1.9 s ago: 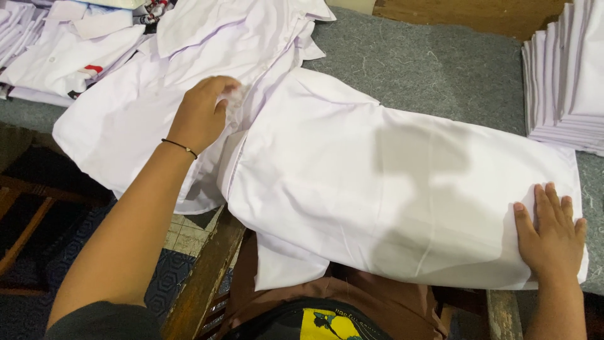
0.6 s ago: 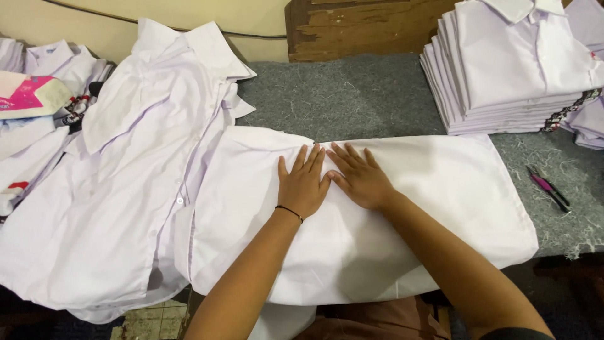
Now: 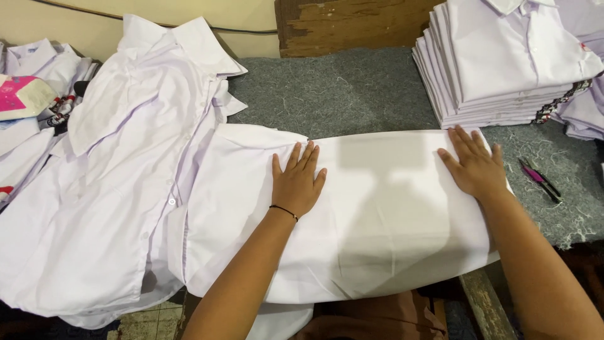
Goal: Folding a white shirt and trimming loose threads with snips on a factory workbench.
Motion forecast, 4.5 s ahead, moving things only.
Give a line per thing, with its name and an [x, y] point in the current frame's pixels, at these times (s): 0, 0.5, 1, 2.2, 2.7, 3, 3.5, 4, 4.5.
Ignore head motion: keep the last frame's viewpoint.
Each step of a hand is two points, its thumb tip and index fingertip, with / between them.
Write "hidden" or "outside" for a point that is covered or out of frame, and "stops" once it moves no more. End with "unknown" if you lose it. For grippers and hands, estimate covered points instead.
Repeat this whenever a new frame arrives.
white short-sleeved shirt: [344, 215] [344, 215] [344, 215] [344, 215] [344, 215] [344, 215] [344, 215] [355, 214] [359, 208]
left hand: [323, 170]/[316, 147] [324, 171]/[317, 150] [326, 170]/[318, 149] [334, 211]/[320, 184] [334, 213]/[322, 185] [333, 214]/[323, 184] [330, 214]/[320, 185] [242, 140]/[221, 123] [243, 135]/[247, 100]
right hand: [441, 151]/[451, 128] [407, 172]/[404, 158] [392, 169]/[394, 143] [451, 190]/[455, 164] [445, 208]/[450, 176] [492, 196]/[500, 170] [405, 193]/[407, 167] [412, 187]/[413, 164] [413, 186]/[414, 163]

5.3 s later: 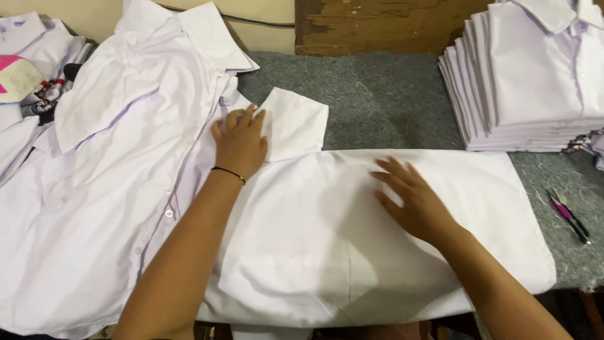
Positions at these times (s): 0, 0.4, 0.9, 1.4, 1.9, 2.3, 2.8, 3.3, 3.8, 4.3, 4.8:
white short-sleeved shirt: [368, 231] [366, 229] [350, 232] stops
left hand: [264, 140]/[261, 112] [252, 140]/[242, 108] [231, 127]/[225, 96] [212, 111]/[211, 98] [213, 108]/[212, 97] [219, 109]/[221, 100] [220, 110]/[223, 101] [207, 108]/[213, 101] [226, 110]/[228, 103] stops
right hand: [377, 195]/[370, 176] [269, 162]/[257, 144] [303, 105]/[301, 80] [267, 124]/[254, 106] [238, 164]/[234, 151] [291, 105]/[293, 86] [264, 141]/[254, 121] [239, 164]/[236, 151] [286, 106]/[293, 88] [244, 158]/[241, 148] [297, 106]/[299, 84]

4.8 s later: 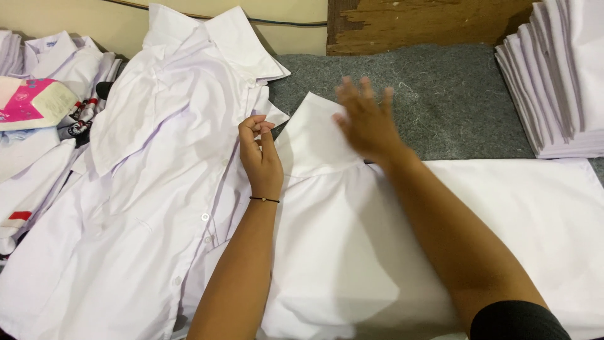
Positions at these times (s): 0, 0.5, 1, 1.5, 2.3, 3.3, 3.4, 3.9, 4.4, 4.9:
white short-sleeved shirt: [401, 250] [401, 250] [401, 250] [401, 250] [401, 250] [418, 253] [418, 253] [422, 255] [432, 288] [433, 293]
left hand: [263, 130]/[264, 118] [271, 131]/[273, 122] [274, 130]/[275, 122] [275, 130]/[277, 122] [272, 128]/[274, 121] [298, 145]/[291, 128] [298, 145]/[290, 126] [283, 152]/[279, 119] [274, 328]/[285, 287] [287, 339]/[270, 271]
right hand: [337, 116]/[338, 91] [332, 124]/[330, 103] [290, 178]/[280, 154] [327, 124]/[327, 96] [295, 151]/[288, 123] [508, 171]/[501, 156] [534, 178]/[526, 152] [562, 186]/[560, 172] outside outside

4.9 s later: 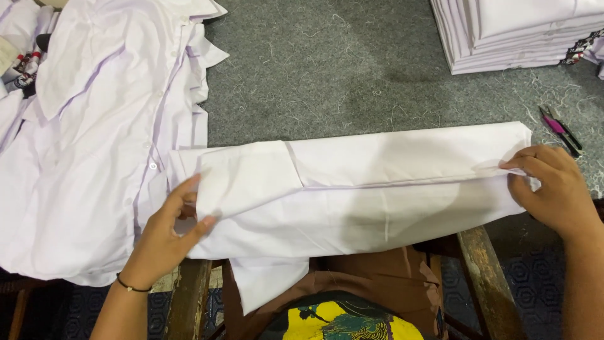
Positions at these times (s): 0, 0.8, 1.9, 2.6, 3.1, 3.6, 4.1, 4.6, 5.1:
left hand: [214, 221]/[201, 174] [217, 259]/[236, 271] [279, 165]/[258, 137] [246, 163]/[223, 140] stops
right hand: [519, 176]/[503, 165] [515, 180]/[505, 168] [397, 151]/[399, 122] [319, 167]/[322, 131] [486, 144]/[498, 113] [397, 152]/[405, 110] [470, 148]/[485, 117] [312, 172]/[313, 144] [415, 159]/[427, 126]

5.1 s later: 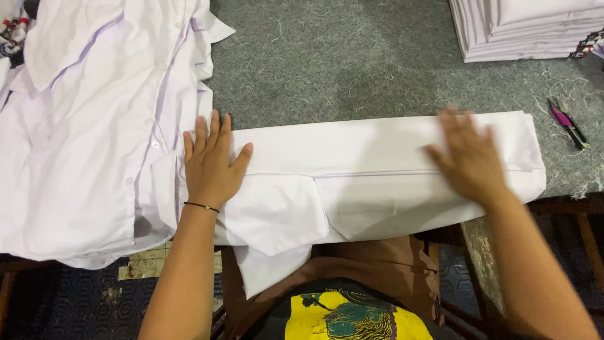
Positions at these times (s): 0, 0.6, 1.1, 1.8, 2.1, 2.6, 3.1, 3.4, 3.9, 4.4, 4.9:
white short-sleeved shirt: [354, 181] [354, 181] [354, 181] [355, 182] [353, 183] [355, 181] [357, 183] [357, 173] [358, 154] [367, 150] [368, 148]
left hand: [252, 146]/[227, 117] [248, 147]/[226, 116] [215, 178]/[188, 145] [192, 212]/[218, 196] [210, 234]/[227, 207] [207, 224]/[224, 211] [187, 151]/[190, 147] [180, 124]/[182, 129] [211, 69]/[207, 71] [263, 110]/[273, 103] [253, 120]/[267, 106]
right hand: [426, 146]/[439, 112] [319, 164]/[322, 125] [422, 141]/[437, 107] [327, 210]/[304, 202] [322, 213]/[300, 209] [358, 172]/[345, 164] [475, 127]/[474, 115] [499, 100]/[501, 105] [488, 67]/[495, 65] [325, 118]/[316, 114] [344, 237]/[326, 231]

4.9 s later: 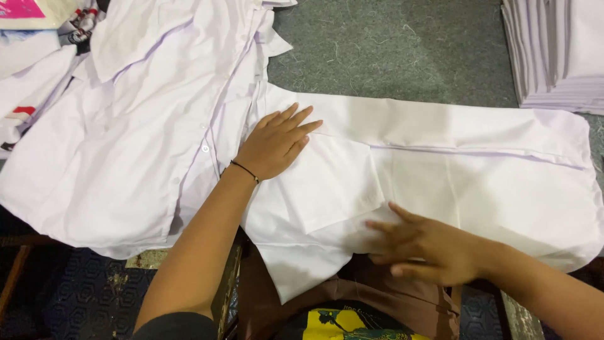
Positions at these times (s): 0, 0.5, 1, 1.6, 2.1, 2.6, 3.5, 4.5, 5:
left hand: [306, 138]/[320, 125] [333, 218]/[344, 182] [383, 218]/[386, 172] [385, 249]/[397, 226] [404, 332]/[424, 310] [383, 314]/[397, 291] [369, 275]/[403, 242] [362, 280]/[366, 260] [339, 280]/[344, 276]
right hand: [393, 275]/[369, 263] [344, 154]/[327, 137] [346, 153]/[331, 137] [351, 156]/[335, 141] stops

